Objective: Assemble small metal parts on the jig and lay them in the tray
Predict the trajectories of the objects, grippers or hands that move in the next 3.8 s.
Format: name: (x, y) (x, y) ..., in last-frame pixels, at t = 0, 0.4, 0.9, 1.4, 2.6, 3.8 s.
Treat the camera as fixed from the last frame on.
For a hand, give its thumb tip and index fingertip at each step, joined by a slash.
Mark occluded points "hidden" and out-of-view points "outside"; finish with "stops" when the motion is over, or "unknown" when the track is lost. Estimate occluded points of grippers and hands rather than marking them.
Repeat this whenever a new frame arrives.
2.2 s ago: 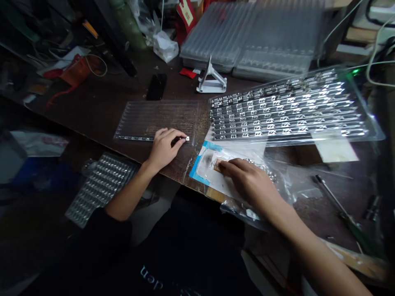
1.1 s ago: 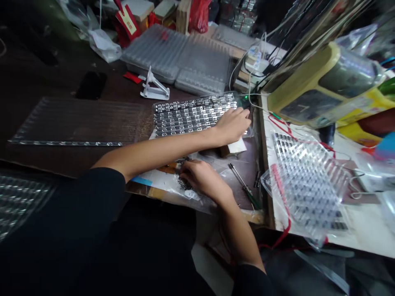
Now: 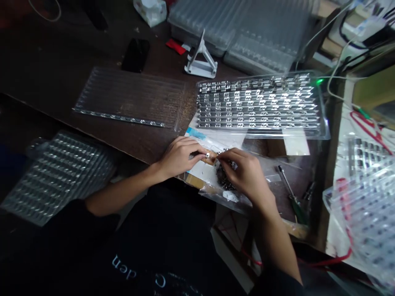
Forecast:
small shiny metal part: (206, 155) (200, 149) (205, 152) (214, 155) (170, 125) (169, 126)
left hand: (205, 156)/(205, 155) (200, 149)/(199, 151) (206, 153)/(203, 151) (215, 157)/(212, 156) (168, 123)/(169, 124) (198, 144)/(203, 143)
right hand: (223, 160)/(216, 159) (213, 157)/(206, 156) (219, 154)/(217, 151) (229, 150)/(223, 147) (221, 156)/(216, 150) (226, 168)/(224, 170)

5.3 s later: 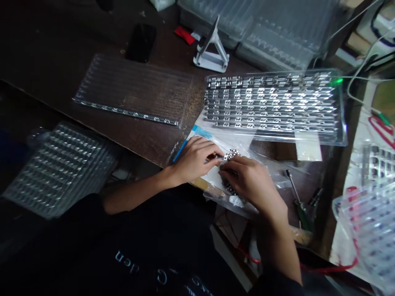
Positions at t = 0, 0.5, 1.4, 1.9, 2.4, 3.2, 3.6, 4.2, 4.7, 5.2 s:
small shiny metal part: (221, 157) (218, 157) (190, 139) (171, 113) (175, 117) hidden hidden (159, 113) stops
small shiny metal part: hidden hidden hidden hidden hidden (198, 120) (175, 116) (210, 150) (211, 155) (201, 148)
left hand: (221, 159)/(220, 157) (219, 157)/(217, 157) (190, 140)/(191, 135) (170, 113)/(172, 112) (178, 114)/(182, 115) (197, 120)/(197, 119) (173, 115)/(173, 113) (210, 149)/(209, 149) (212, 155)/(212, 155) (204, 147)/(202, 147)
right hand: (224, 170)/(224, 171) (227, 168)/(227, 171) (227, 156)/(220, 154) (219, 160)/(207, 155) (222, 162)/(215, 155) (235, 166)/(227, 166) (234, 161)/(221, 155) (233, 158)/(224, 156) (229, 159)/(220, 156) (218, 159)/(209, 159)

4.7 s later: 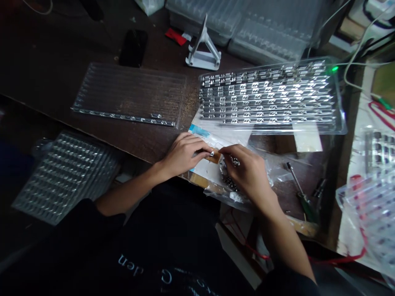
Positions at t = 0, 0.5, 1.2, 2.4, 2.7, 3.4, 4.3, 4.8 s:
small shiny metal part: (210, 153) (200, 147) (221, 155) (197, 141) (169, 109) hidden (168, 117) (168, 117)
left hand: (210, 153)/(211, 153) (202, 146)/(201, 146) (222, 157)/(221, 156) (197, 141)/(196, 136) (167, 110)/(169, 108) (195, 117)/(199, 116) (210, 152)/(210, 150) (210, 153)/(210, 153)
right hand: (228, 156)/(218, 154) (217, 157)/(208, 157) (229, 156)/(227, 157) (218, 156)/(212, 155) (219, 158)/(206, 153) (226, 162)/(225, 156) (234, 155)/(223, 153) (223, 154)/(217, 153)

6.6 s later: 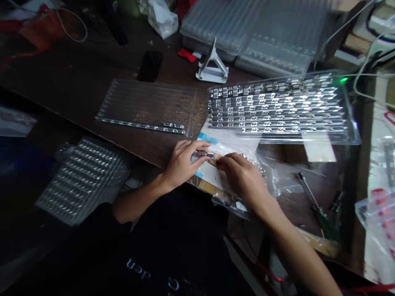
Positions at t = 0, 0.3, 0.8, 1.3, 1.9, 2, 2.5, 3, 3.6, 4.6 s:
small shiny metal part: (208, 155) (182, 130) (180, 124) (179, 126) (167, 125) stops
small shiny metal part: hidden hidden hidden hidden (233, 127) (246, 128) (220, 152) (217, 160) (209, 155) (225, 163)
left hand: (210, 157)/(210, 147) (183, 130)/(185, 128) (182, 122)/(182, 124) (180, 122)/(179, 125) (234, 129)/(237, 128) (248, 129)/(250, 128) (222, 152)/(222, 153) (218, 161)/(219, 160) (209, 157)/(209, 154) (227, 163)/(225, 163)
right hand: (224, 165)/(216, 162) (228, 164)/(217, 157) (234, 158)/(232, 159) (237, 160)/(232, 158) (238, 160)/(228, 158) (237, 161)/(227, 158) (240, 162)/(230, 158) (233, 163)/(226, 161) (222, 164)/(215, 160) (248, 169)/(241, 168)

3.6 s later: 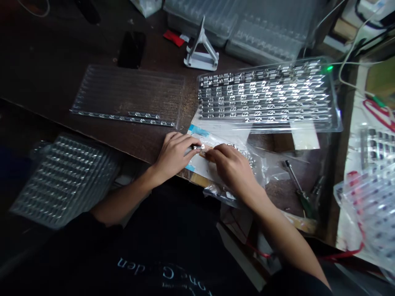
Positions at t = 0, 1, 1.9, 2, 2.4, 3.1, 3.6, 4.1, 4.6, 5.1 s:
small shiny metal part: (200, 147) (217, 155) (161, 109) (165, 113) (162, 117) stops
small shiny metal part: hidden hidden hidden hidden hidden hidden (212, 151) (209, 152) (208, 154) (201, 149)
left hand: (200, 149)/(200, 146) (218, 155)/(216, 155) (162, 111)/(163, 109) (164, 112)/(165, 110) (164, 114)/(168, 113) (253, 118)/(252, 118) (211, 149)/(215, 149) (210, 151)/(210, 152) (208, 153)/(208, 154) (200, 151)/(201, 149)
right hand: (213, 156)/(207, 152) (239, 159)/(232, 159) (221, 158)/(206, 153) (223, 158)/(208, 150) (235, 169)/(233, 165) (238, 158)/(231, 162) (241, 154)/(230, 153) (230, 154)/(223, 153) (222, 154)/(216, 154) (210, 158)/(205, 154)

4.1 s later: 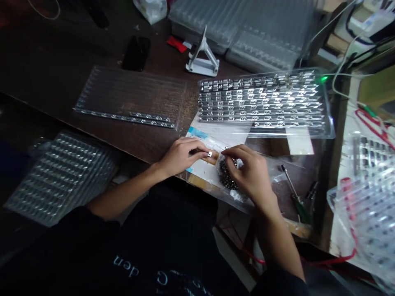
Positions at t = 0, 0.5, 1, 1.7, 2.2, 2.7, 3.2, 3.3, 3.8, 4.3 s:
small shiny metal part: (207, 153) (205, 155) (198, 150) (214, 157) (215, 156) (199, 149) (182, 137) (177, 129) (167, 111) (166, 117)
left hand: (208, 153)/(208, 153) (207, 155)/(206, 155) (199, 153)/(199, 150) (216, 157)/(216, 156) (215, 157)/(213, 157) (203, 152)/(201, 141) (183, 139)/(185, 130) (174, 128)/(177, 123) (168, 114)/(169, 113) (165, 114)/(168, 114)
right hand: (227, 156)/(220, 155) (220, 156)/(214, 156) (208, 159)/(203, 156) (220, 167)/(220, 167) (231, 160)/(227, 160) (214, 158)/(209, 157) (217, 158)/(206, 151) (221, 156)/(213, 148) (229, 156)/(223, 152) (227, 166)/(225, 166)

